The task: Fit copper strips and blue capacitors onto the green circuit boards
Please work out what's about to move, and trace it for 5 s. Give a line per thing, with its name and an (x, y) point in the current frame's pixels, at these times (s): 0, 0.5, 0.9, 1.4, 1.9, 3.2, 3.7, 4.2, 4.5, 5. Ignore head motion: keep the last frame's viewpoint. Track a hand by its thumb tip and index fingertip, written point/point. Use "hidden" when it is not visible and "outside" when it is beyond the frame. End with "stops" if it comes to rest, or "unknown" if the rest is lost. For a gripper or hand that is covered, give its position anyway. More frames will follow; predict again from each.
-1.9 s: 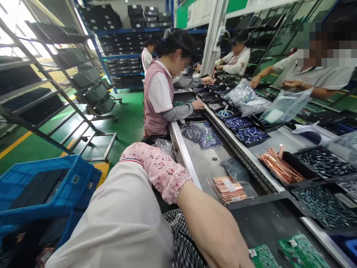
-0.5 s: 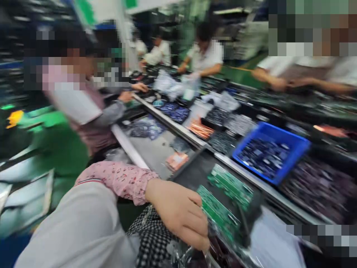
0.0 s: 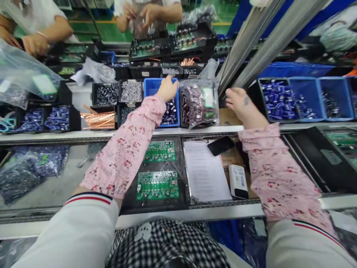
clear plastic capacitor bag: (179, 145) (193, 99) (204, 74) (206, 74) (235, 116) (27, 261) hidden hidden hidden hidden
right hand: (223, 93)/(223, 92) (197, 98)/(199, 102) (212, 59)/(217, 61) (221, 55)/(224, 58) (244, 114)/(245, 122) unknown

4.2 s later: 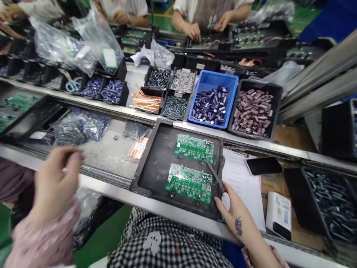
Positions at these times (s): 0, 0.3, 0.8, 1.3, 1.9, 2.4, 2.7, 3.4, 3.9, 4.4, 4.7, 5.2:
right hand: (216, 196)/(219, 181) (229, 201)/(229, 186) (254, 180)/(248, 182) (253, 175)/(251, 172) (230, 170)/(228, 171) (228, 149)/(227, 152) (228, 149)/(228, 153) (226, 149)/(225, 153) (233, 174)/(227, 172) (234, 192)/(229, 190) (230, 187)/(228, 188) (228, 187)/(226, 188)

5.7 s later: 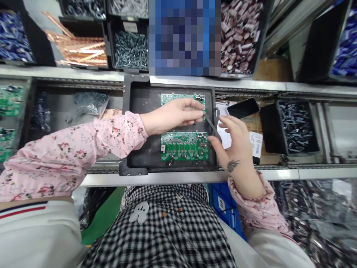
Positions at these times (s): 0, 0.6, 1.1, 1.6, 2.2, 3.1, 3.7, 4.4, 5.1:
bunch of copper strips: hidden hidden hidden hidden (87, 58) (140, 46) (195, 109) (173, 96) (161, 87)
left hand: (203, 114)/(203, 110) (161, 55)/(159, 55) (146, 41)/(142, 43) (189, 115)/(193, 115) (100, 61)/(90, 51) (156, 72)/(152, 83) (184, 113)/(184, 121) (164, 102)/(164, 102) (152, 93)/(157, 97)
right hand: (207, 136)/(211, 120) (211, 99)/(208, 100) (206, 98)/(205, 102) (204, 105)/(199, 98) (214, 139)/(208, 138) (209, 137)/(205, 140) (202, 128)/(204, 117) (185, 106)/(190, 96) (182, 106)/(178, 107)

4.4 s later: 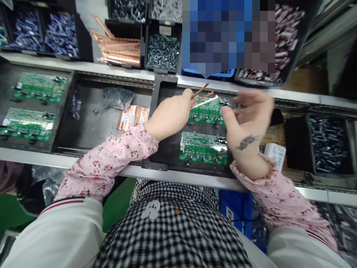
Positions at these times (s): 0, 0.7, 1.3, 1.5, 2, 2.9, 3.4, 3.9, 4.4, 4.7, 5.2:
bunch of copper strips: (202, 97) (190, 87) (198, 91) (198, 83) (192, 87) (205, 83) (195, 113) (199, 141) (199, 152) stops
copper strip: hidden hidden hidden (216, 110) (197, 111) (206, 115) stops
copper strip: hidden hidden hidden hidden hidden (219, 114) (197, 145) (199, 145) stops
left hand: (191, 102)/(191, 102) (180, 92)/(184, 96) (190, 99)/(196, 98) (190, 94)/(195, 95) (187, 95)/(191, 96) (191, 100)/(201, 97) (186, 112)/(194, 113) (197, 134)/(204, 132) (215, 110)/(217, 104) (216, 64)/(214, 50) (207, 54)/(213, 40)
right hand: (218, 108)/(223, 98) (205, 108)/(200, 109) (208, 93)/(200, 86) (207, 95)/(203, 90) (195, 114)/(189, 115) (213, 115)/(203, 106) (198, 148)/(188, 146) (203, 149)/(195, 145) (214, 158)/(208, 155) (212, 159)/(205, 155) (214, 156)/(206, 154)

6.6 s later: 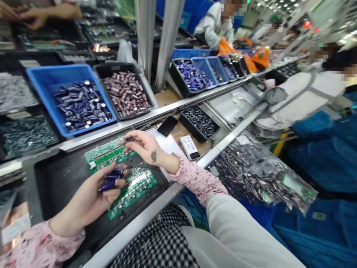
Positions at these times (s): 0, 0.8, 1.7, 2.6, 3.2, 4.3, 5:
handful of blue capacitors: (110, 180) (117, 185) (127, 177) (128, 177) (128, 180) (125, 181) (126, 175)
blue capacitor: (128, 140) (127, 142) (137, 142) stops
left hand: (116, 168)/(119, 165) (131, 174)/(132, 172) (132, 168)/(133, 172) (128, 161)/(130, 173) (133, 164)/(133, 174) (129, 172)/(131, 171) (125, 158)/(132, 173)
right hand: (122, 147)/(120, 141) (124, 148)/(127, 142) (131, 146)/(131, 145) (129, 179)/(125, 174) (135, 153)/(137, 151) (135, 145)/(135, 145) (134, 149)/(135, 147)

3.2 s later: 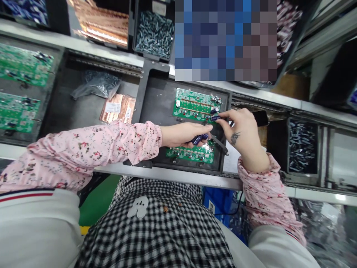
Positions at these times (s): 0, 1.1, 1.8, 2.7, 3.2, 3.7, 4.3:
handful of blue capacitors: (200, 138) (196, 137) (201, 133) (180, 181) (188, 177) (186, 184) (193, 183)
blue capacitor: hidden hidden hidden hidden (206, 164) (212, 148) (216, 150)
left hand: (217, 129)/(210, 138) (206, 134)/(209, 134) (214, 118)/(209, 136) (201, 172)/(205, 182) (200, 163)/(199, 171) (196, 179)/(206, 179) (207, 172)/(201, 175)
right hand: (216, 120)/(215, 119) (222, 112)/(219, 111) (220, 115)/(219, 113) (219, 121)/(221, 120) (200, 172)/(197, 163) (211, 154)/(206, 149) (207, 163)/(205, 151)

